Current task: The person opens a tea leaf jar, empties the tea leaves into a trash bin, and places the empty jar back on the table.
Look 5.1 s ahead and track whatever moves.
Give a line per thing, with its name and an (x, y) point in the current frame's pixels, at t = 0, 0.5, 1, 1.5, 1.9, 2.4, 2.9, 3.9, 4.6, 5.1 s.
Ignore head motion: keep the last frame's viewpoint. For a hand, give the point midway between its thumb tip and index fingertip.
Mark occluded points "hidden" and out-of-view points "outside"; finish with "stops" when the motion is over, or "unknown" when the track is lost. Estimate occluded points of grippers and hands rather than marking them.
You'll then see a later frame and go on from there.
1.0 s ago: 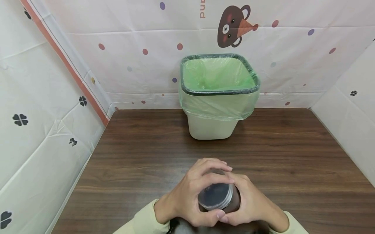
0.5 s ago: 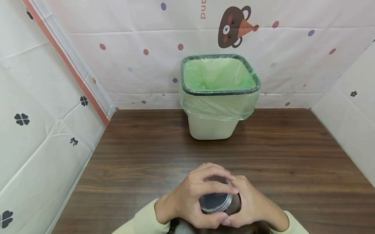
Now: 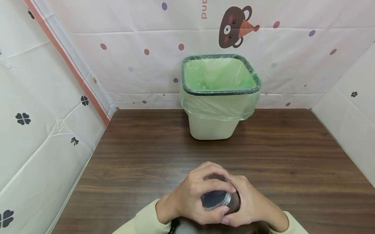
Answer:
clear plastic jar of tea leaves: (231, 202) (230, 197) (231, 194) (231, 194) (231, 194) (231, 195) (232, 199) (229, 196) (227, 193) (227, 190)
clear round jar lid: (215, 195) (215, 189) (216, 186) (217, 187) (216, 188) (216, 189) (216, 192) (215, 184) (211, 180) (209, 179)
left hand: (233, 202) (231, 191) (231, 188) (233, 188) (233, 192) (231, 195) (233, 201) (229, 185) (225, 179) (224, 178)
right hand: (217, 203) (218, 192) (218, 192) (219, 192) (221, 192) (219, 196) (221, 205) (216, 195) (216, 194) (217, 191)

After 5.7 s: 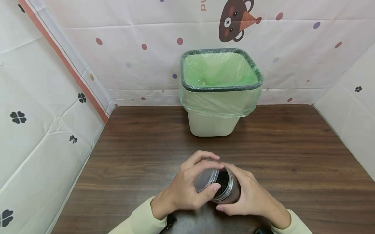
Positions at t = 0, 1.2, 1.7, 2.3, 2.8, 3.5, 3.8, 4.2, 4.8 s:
clear plastic jar of tea leaves: (227, 187) (228, 183) (230, 182) (230, 179) (231, 177) (233, 176) stops
clear round jar lid: (206, 177) (203, 177) (202, 178) (199, 177) (198, 176) (198, 176) (198, 176) (200, 178) (201, 180)
left hand: (222, 177) (219, 175) (218, 176) (215, 175) (214, 176) (214, 179) (214, 180) (212, 183) (210, 189)
right hand: (218, 188) (223, 185) (225, 184) (228, 181) (230, 179) (232, 178) stops

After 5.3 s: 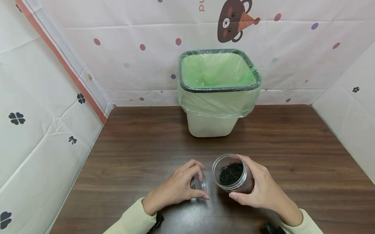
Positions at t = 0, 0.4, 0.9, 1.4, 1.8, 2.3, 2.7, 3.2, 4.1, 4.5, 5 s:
clear plastic jar of tea leaves: (233, 175) (234, 175) (235, 175) (235, 174) (236, 172) (237, 170) (238, 167) (241, 163) (250, 158) (252, 156) (254, 153)
left hand: (205, 192) (208, 190) (206, 191) (206, 193) (207, 184) (205, 178) (203, 168) (202, 161) (202, 153) (201, 149) (201, 146)
right hand: (232, 176) (233, 176) (234, 177) (234, 176) (236, 175) (238, 172) (243, 169) (246, 164) (253, 157) (256, 156) (258, 152)

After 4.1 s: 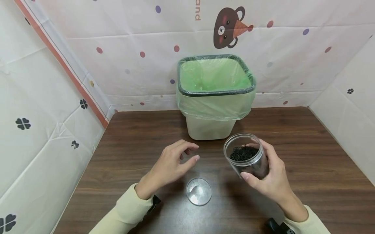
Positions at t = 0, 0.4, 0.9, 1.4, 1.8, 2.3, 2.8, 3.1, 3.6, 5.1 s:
clear plastic jar of tea leaves: (246, 158) (248, 156) (250, 153) (253, 149) (255, 146) (258, 143) (260, 140) (260, 138) (262, 136) (268, 128)
left hand: (200, 154) (199, 151) (199, 148) (200, 144) (199, 142) (198, 138) (195, 131) (192, 127) (188, 120) (180, 103)
right hand: (249, 157) (252, 156) (254, 152) (257, 149) (261, 146) (264, 143) (265, 139) (266, 138) (267, 135) (273, 129)

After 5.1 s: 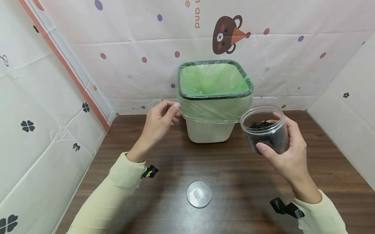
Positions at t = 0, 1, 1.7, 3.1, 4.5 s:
clear plastic jar of tea leaves: (265, 130) (264, 125) (266, 122) (266, 110) (269, 95)
left hand: (180, 106) (177, 97) (177, 92) (180, 82) (185, 80)
right hand: (270, 130) (270, 125) (271, 121) (273, 110) (275, 94)

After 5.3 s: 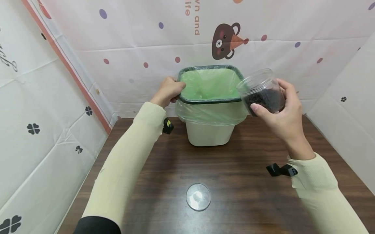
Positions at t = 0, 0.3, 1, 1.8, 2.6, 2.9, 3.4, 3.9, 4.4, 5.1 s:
clear plastic jar of tea leaves: (261, 94) (260, 92) (257, 87) (255, 83) (252, 79) (249, 78) (248, 76) (247, 76) (246, 78) (244, 78)
right hand: (267, 92) (266, 90) (263, 84) (268, 82) (265, 76) (261, 74) (259, 70) (258, 68) (259, 69) (257, 67)

